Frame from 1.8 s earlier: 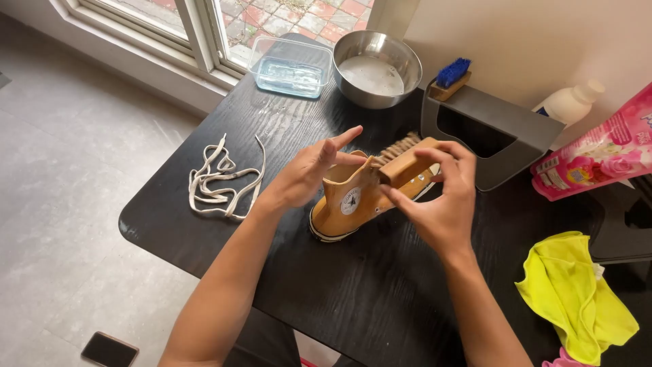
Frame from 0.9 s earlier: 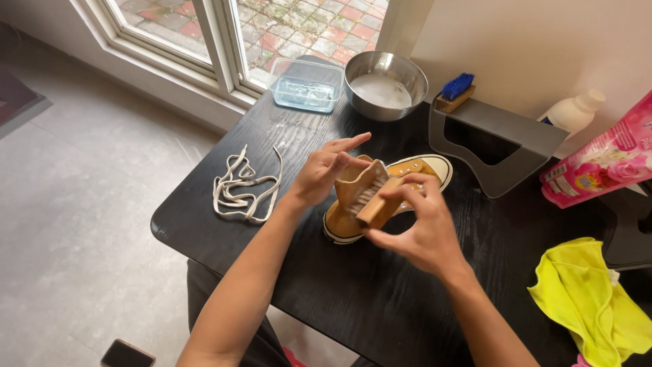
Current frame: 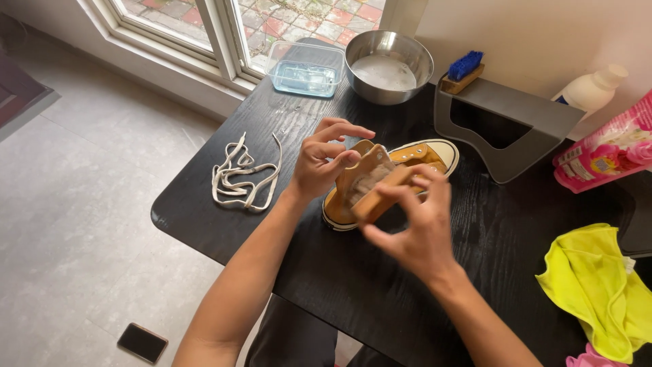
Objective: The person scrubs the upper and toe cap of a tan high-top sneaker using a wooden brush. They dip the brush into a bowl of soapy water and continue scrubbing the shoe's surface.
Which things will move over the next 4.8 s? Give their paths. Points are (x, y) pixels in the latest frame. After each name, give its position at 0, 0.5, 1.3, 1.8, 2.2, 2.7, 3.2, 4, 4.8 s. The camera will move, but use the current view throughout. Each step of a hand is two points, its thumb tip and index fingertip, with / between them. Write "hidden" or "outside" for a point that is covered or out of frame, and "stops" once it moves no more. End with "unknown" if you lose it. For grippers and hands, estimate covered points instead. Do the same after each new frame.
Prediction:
wooden brush with brown bristles: (379, 196) (363, 211) (359, 210) (434, 217) (412, 232) (390, 238) (403, 233) (415, 187) (424, 187)
left hand: (362, 151)/(351, 174) (363, 157)/(348, 176) (366, 161)/(345, 177) (402, 215)/(362, 210) (393, 202)/(379, 210) (390, 200)/(370, 206) (390, 195)/(371, 203) (375, 170)/(362, 186) (362, 163)/(363, 183)
right hand: (366, 225)/(380, 188) (353, 245)/(353, 209) (352, 240)/(351, 205) (402, 246)/(437, 209) (386, 258)/(408, 225) (368, 266)/(386, 237) (381, 257)/(393, 228) (396, 216)/(409, 181) (405, 215)/(420, 184)

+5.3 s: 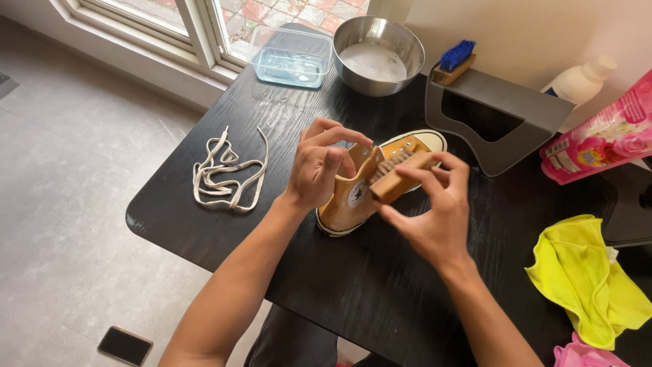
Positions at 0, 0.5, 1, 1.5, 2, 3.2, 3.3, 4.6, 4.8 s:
tan high-top sneaker: (367, 186) (364, 183) (363, 187) (365, 188) (364, 189) (373, 189) (377, 190) (389, 186) (389, 183)
wooden brush with brown bristles: (399, 173) (374, 186) (393, 172) (401, 162) (390, 173) (390, 186) (396, 181) (450, 152) (437, 142)
left hand: (334, 150)/(351, 183) (336, 149)/(350, 180) (336, 148)/(350, 179) (345, 158)/(363, 167) (336, 156)/(373, 167) (360, 168)/(381, 169) (359, 166)/(380, 170) (380, 197)/(388, 190) (383, 201)/(386, 195)
right hand: (378, 206)/(399, 167) (354, 224)/(377, 176) (370, 205)/(396, 167) (377, 193)/(408, 161) (366, 205)/(395, 168) (368, 219)/(393, 181) (381, 214)/(401, 178) (431, 179)/(456, 132) (424, 168)/(444, 106)

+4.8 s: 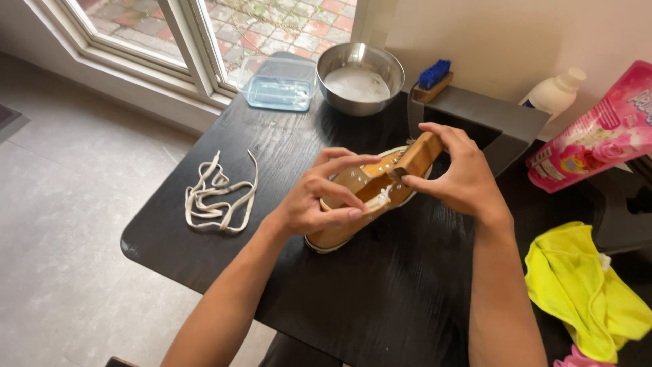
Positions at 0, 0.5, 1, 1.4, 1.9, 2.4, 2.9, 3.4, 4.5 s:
wooden brush with brown bristles: (416, 157) (406, 169) (401, 180) (404, 177) (404, 172) (414, 179) (415, 158) (418, 163) (415, 168)
left hand: (362, 216)/(366, 210) (364, 218)/(368, 215) (363, 221)/(367, 218) (365, 222)/(366, 221) (368, 228)/(365, 231) (373, 234)/(353, 238) (376, 241)/(375, 243) (374, 242)/(363, 252) (377, 254)/(362, 260)
right hand: (405, 182)/(420, 123) (402, 192)/(402, 139) (405, 204)/(391, 152) (417, 200)/(400, 143) (408, 197)/(404, 147) (437, 208)/(422, 137) (418, 191)/(424, 134) (421, 198)/(420, 143) (424, 200)/(429, 147)

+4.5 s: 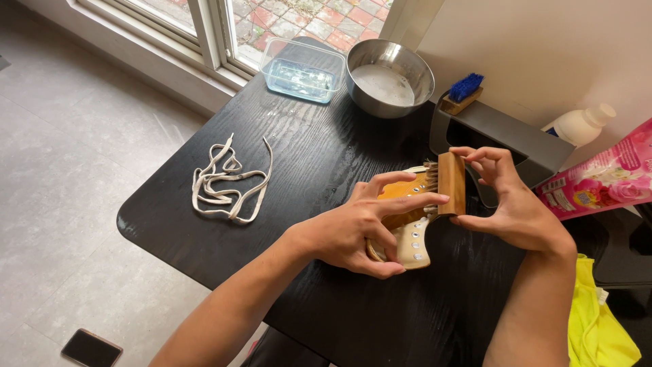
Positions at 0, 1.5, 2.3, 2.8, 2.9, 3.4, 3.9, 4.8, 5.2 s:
wooden brush with brown bristles: (448, 183) (440, 195) (491, 180) (435, 210) (447, 206) (422, 221) (386, 245) (420, 222) (426, 213)
left hand: (404, 270)/(387, 273) (405, 256)/(391, 260) (401, 222)/(388, 221) (391, 216)/(388, 220) (390, 216)/(389, 221) (389, 214)/(391, 218) (388, 215)/(388, 219) (391, 219)/(390, 222) (391, 219)/(392, 222)
right hand: (452, 218)/(467, 165) (418, 215)/(435, 182) (473, 199)/(501, 165) (419, 232)/(441, 196) (427, 224)/(455, 194) (400, 250)/(420, 211) (371, 278)/(388, 234) (400, 252)/(421, 213) (407, 237)/(432, 203)

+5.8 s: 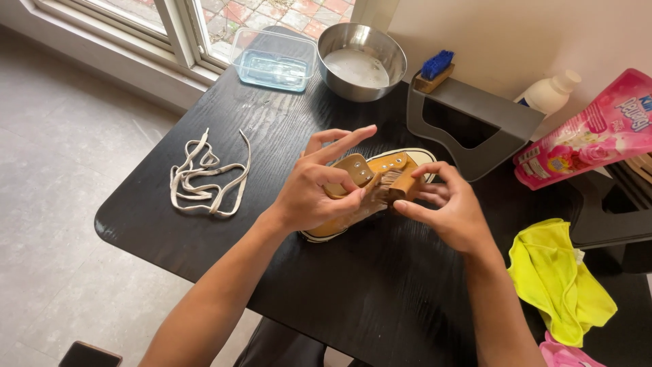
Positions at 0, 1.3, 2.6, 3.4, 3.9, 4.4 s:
wooden brush with brown bristles: (400, 181) (422, 166) (429, 171) (442, 174) (406, 199) (431, 182)
left hand: (362, 194)/(361, 198) (375, 223)/(368, 222) (376, 224)/(370, 224) (364, 195)/(360, 201) (360, 189)/(354, 196) (360, 190)/(355, 197)
right hand: (394, 208)/(413, 175) (408, 193)/(439, 158) (410, 184)/(447, 161) (417, 187)/(460, 175) (397, 226)/(430, 200) (411, 203)/(450, 190)

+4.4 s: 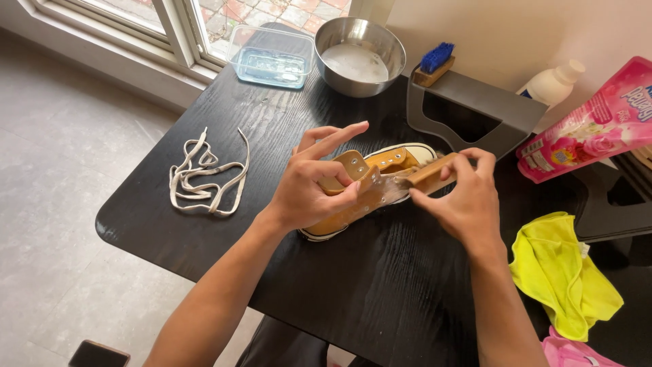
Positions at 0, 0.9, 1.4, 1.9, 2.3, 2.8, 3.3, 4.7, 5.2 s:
tan high-top sneaker: (371, 190) (351, 200) (354, 188) (350, 191) (364, 193) (369, 191) (369, 191) (371, 185) (351, 185)
wooden brush with brown bristles: (430, 176) (383, 178) (351, 209) (370, 198) (423, 161) (422, 172) (425, 155) (431, 182) (375, 183)
left hand: (357, 186)/(353, 193) (338, 161)/(352, 182) (332, 152)/(348, 174) (336, 157)/(347, 179) (363, 211)/(350, 211) (373, 261)/(355, 248) (370, 262)/(356, 250) (362, 216)/(343, 223) (353, 173)/(341, 179)
right hand: (411, 198)/(449, 184) (365, 203)/(412, 196) (339, 245)/(375, 227) (363, 236)/(394, 215) (415, 189)/(451, 170) (422, 201)/(455, 179) (416, 188)/(458, 171) (440, 209)/(467, 183) (350, 216)/(395, 212)

